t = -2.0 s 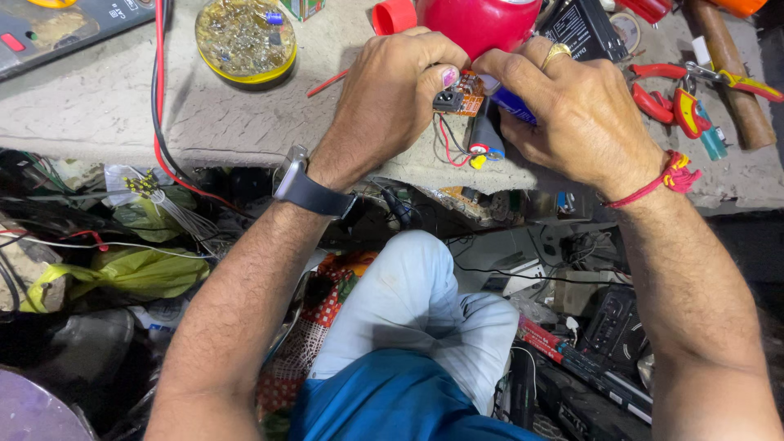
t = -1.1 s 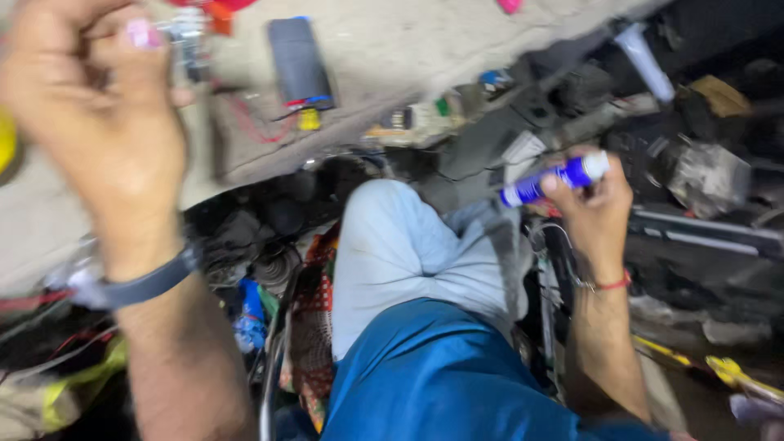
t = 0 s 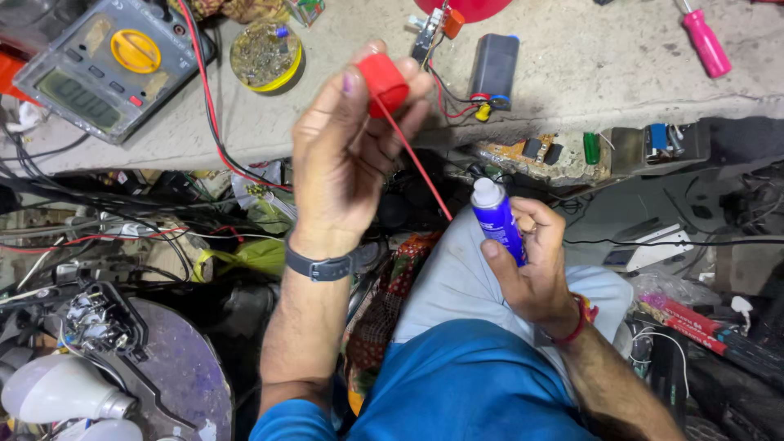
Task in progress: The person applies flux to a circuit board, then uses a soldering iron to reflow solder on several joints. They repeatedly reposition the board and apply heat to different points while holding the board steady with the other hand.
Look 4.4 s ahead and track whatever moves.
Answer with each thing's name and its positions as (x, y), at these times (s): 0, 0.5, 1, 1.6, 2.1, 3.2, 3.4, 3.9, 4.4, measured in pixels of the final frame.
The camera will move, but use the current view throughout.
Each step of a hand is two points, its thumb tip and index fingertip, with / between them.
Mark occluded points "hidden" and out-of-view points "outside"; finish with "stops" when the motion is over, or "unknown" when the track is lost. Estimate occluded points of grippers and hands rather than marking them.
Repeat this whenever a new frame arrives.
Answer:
blue spray can: (499, 224) (478, 195) (527, 226) (602, 182) (666, 145) stops
red cap with thin straw: (383, 85) (441, 143) (496, 178) hidden hidden hidden hidden hidden hidden
small circuit board with potentiometer: (430, 34) (430, 34) (430, 34) (430, 34) (437, 37) (448, 36) (445, 35) (436, 39) (434, 41)
left hand: (346, 78)/(378, 49) (425, 153)/(435, 116) (418, 197)/(395, 135) (370, 147)/(361, 112) (418, 27)/(425, 12) (424, 35)/(424, 26) (425, 34)/(422, 28) (419, 36)/(407, 37) (417, 33)/(411, 34)
right hand: (487, 245)/(518, 198) (458, 212)/(489, 169) (511, 243)/(549, 205) (658, 101)/(685, 83) (603, 169)/(640, 161) (452, 71)/outside (450, 73)/outside (438, 78)/outside (434, 79)/outside

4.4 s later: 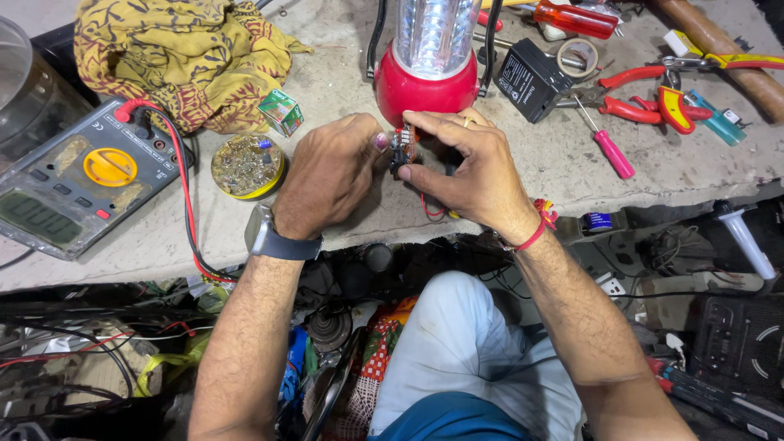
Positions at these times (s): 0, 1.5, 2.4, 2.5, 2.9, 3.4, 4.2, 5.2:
left hand: (385, 139)/(380, 140) (381, 149)/(383, 139) (381, 152)/(380, 139) (381, 160)/(385, 140) (384, 136)/(368, 144) (382, 137)/(369, 141) (379, 154)/(383, 137) (381, 150)/(380, 137)

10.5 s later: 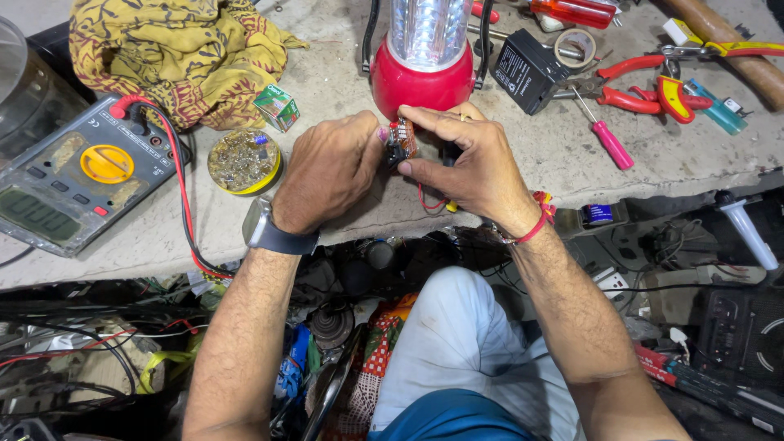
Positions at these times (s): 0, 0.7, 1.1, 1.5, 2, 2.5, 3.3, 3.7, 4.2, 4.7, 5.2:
left hand: (385, 133)/(376, 138) (381, 132)/(368, 137) (381, 145)/(379, 132) (383, 128)/(367, 139) (383, 139)/(376, 134) (382, 128)/(370, 142) (381, 152)/(379, 131) (381, 129)/(367, 141) (380, 137)/(378, 134) (382, 149)/(382, 134) (382, 131)/(366, 144)

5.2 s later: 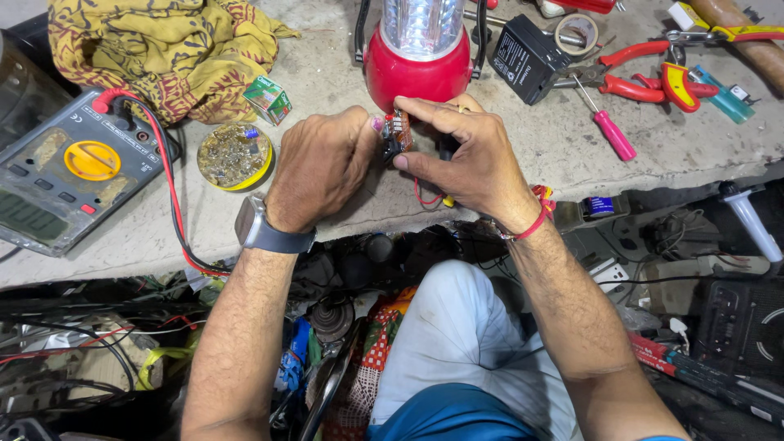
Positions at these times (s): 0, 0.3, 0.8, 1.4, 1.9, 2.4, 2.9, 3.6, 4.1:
left hand: (377, 123)/(361, 137) (377, 119)/(364, 129) (374, 125)/(357, 136) (377, 130)/(368, 129) (375, 130)/(369, 127) (378, 136)/(374, 127) (372, 122)/(358, 131) stops

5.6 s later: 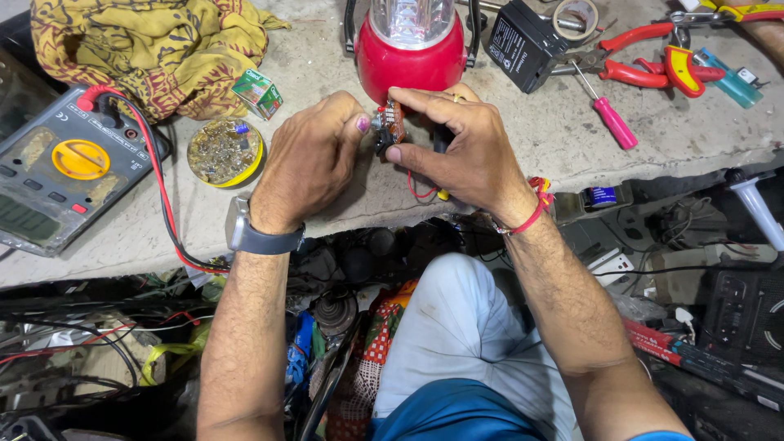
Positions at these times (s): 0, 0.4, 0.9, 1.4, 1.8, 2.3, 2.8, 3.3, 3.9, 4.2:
left hand: (367, 119)/(354, 124) (357, 134)/(363, 119) (367, 117)/(358, 120) (363, 107)/(348, 118) (367, 119)/(357, 118) (367, 112)/(347, 128) (367, 124)/(361, 120) (369, 111)/(350, 125) (367, 113)/(360, 118) (361, 120)/(355, 116)

